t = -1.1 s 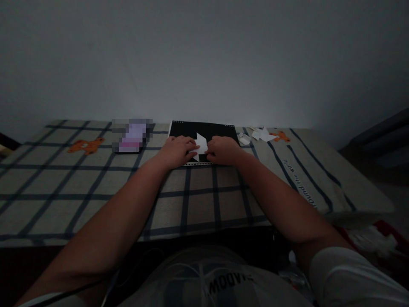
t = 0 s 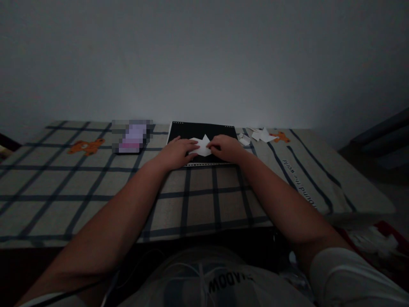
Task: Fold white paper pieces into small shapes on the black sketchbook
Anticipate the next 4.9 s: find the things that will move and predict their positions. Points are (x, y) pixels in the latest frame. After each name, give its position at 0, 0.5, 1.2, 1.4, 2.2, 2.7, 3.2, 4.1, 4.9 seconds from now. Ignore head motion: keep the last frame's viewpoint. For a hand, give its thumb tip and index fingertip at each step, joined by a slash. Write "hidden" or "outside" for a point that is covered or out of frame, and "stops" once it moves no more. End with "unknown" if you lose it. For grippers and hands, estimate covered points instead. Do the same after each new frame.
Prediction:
white folded paper pinwheel: (201, 147) (205, 149) (209, 134) (214, 126) (259, 123) (262, 131) (262, 132) (267, 134) (267, 134)
left hand: (197, 154)/(201, 149) (197, 155)/(204, 156) (195, 142)/(196, 140) (203, 140)/(202, 145) (245, 134)/(247, 133) (261, 163)/(262, 159) (260, 164)/(264, 160) (191, 162)/(188, 151) (190, 162)/(194, 154)
right hand: (212, 149)/(207, 147) (212, 145)/(208, 131) (217, 135)/(217, 126) (221, 131)/(225, 125) (266, 131)/(269, 130) (265, 135)/(271, 133) (269, 136)/(278, 130) (203, 163)/(201, 154) (208, 147)/(204, 148)

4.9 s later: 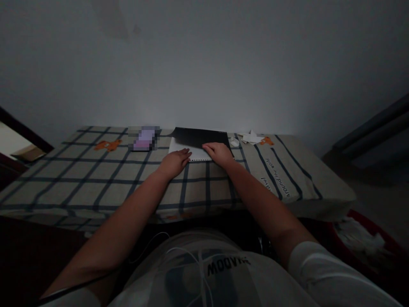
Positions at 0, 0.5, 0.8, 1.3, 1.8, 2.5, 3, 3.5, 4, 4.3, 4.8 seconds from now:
black sketchbook cover: (201, 138) (201, 138) (200, 139) (199, 142) (200, 135) (181, 154) stops
large white paper sheet: (195, 153) (195, 153) (195, 153) (198, 152) (203, 150) (203, 115) (200, 141) stops
left hand: (189, 160)/(193, 154) (185, 158)/(191, 155) (189, 159)/(192, 157) (187, 162)/(192, 159) (188, 149)/(197, 142) (189, 114)/(191, 112) (187, 155)/(190, 155) (188, 152)/(188, 155) (201, 154)/(200, 156) (201, 153)/(197, 155) (212, 161)/(213, 158)
right hand: (203, 147)/(200, 148) (204, 147)/(201, 148) (202, 149)/(201, 149) (200, 158)/(199, 159) (217, 144)/(215, 146) (220, 117)/(216, 117) (211, 156)/(210, 156) (210, 157)/(210, 157) (209, 155)/(210, 158) (212, 154)/(213, 157) (212, 154)/(214, 156)

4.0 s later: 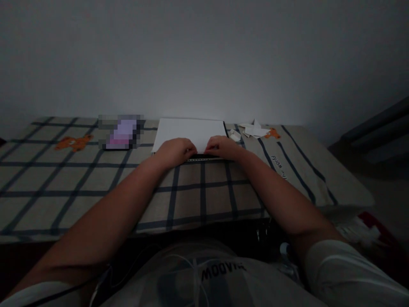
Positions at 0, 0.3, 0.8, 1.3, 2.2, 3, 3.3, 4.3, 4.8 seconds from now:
left hand: (194, 151)/(194, 153) (195, 151)/(190, 152) (208, 161)/(209, 156) (214, 166)/(209, 155) (212, 166)/(209, 153) (213, 166)/(210, 154) (213, 166)/(209, 155) (214, 167)/(216, 156) (216, 168)/(218, 157)
right hand: (205, 153)/(206, 156) (208, 151)/(209, 154) (208, 150)/(210, 153) (217, 150)/(220, 153) (215, 149)/(216, 151) (218, 151)/(221, 153) (220, 151)/(221, 153) (220, 152)/(224, 154) (223, 151)/(226, 153)

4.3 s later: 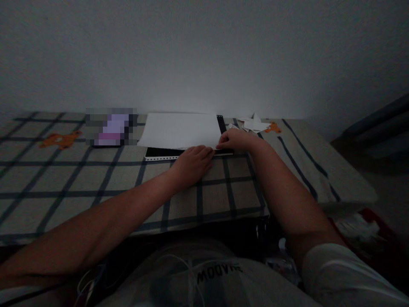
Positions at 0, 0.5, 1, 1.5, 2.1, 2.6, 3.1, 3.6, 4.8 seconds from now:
left hand: (211, 164)/(213, 153) (213, 165)/(215, 154) (213, 164)/(216, 154) (213, 165)/(217, 153) (218, 173)/(218, 153) (218, 174)/(219, 153) (217, 174)/(221, 155) (218, 175)/(220, 158) (205, 174)/(205, 157)
right hand: (217, 148)/(221, 150) (221, 148)/(224, 150) (226, 144)/(227, 146) (223, 148)/(225, 149) (220, 150)/(221, 151) (227, 149)/(229, 150) (222, 143)/(220, 143) (221, 150)/(218, 151) (219, 149)/(216, 150)

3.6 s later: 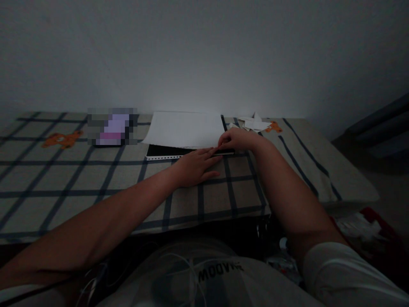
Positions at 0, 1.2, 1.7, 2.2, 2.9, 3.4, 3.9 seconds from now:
left hand: (219, 174)/(221, 157) (206, 173)/(206, 156) (203, 170)/(202, 155) (199, 169)/(200, 154) (193, 168)/(194, 155) (195, 169)/(195, 155) (199, 172)/(201, 158)
right hand: (222, 149)/(219, 151) (220, 149)/(217, 150) (220, 149)/(217, 150) (220, 149)/(217, 150) (220, 149)/(218, 150) (221, 136)/(220, 138) (208, 150)/(203, 152)

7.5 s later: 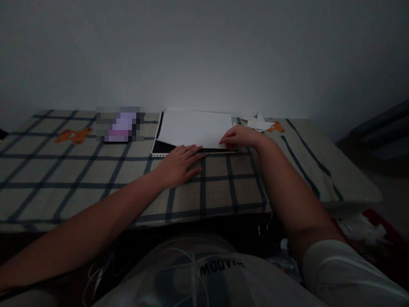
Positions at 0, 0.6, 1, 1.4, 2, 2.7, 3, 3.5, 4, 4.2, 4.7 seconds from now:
left hand: (202, 170)/(206, 155) (202, 170)/(205, 155) (199, 166)/(201, 151) (194, 161)/(193, 148) (192, 159)/(190, 149) (192, 161)/(192, 150) (188, 160)/(186, 151) (187, 159)/(186, 153) (185, 159)/(184, 152) (181, 158)/(181, 151) (177, 161)/(177, 150)
right hand: (219, 144)/(222, 148) (210, 151)/(205, 151) (208, 150)/(211, 154) (207, 150)/(211, 154) (207, 150)/(210, 154) (200, 153)/(193, 150) stops

